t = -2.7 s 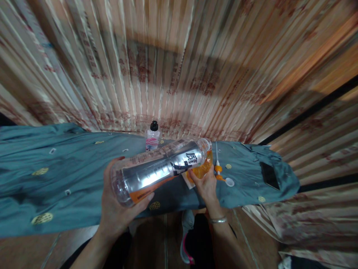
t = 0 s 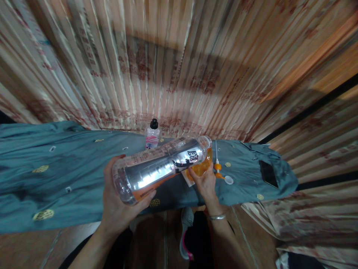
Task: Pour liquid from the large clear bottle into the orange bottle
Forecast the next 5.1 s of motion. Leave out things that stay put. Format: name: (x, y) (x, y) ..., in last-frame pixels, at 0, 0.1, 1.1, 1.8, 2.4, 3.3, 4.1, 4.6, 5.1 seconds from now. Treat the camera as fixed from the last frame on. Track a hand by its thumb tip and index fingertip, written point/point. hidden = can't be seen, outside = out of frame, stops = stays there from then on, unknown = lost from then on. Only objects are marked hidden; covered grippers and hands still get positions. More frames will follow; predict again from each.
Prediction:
left hand: (150, 185)/(124, 156) (150, 186)/(124, 156) (151, 185)/(126, 156) (152, 184)/(126, 157) (155, 186)/(127, 156) (158, 185)/(130, 158) (157, 184)/(131, 159) (159, 184)/(131, 160) (161, 187)/(131, 159)

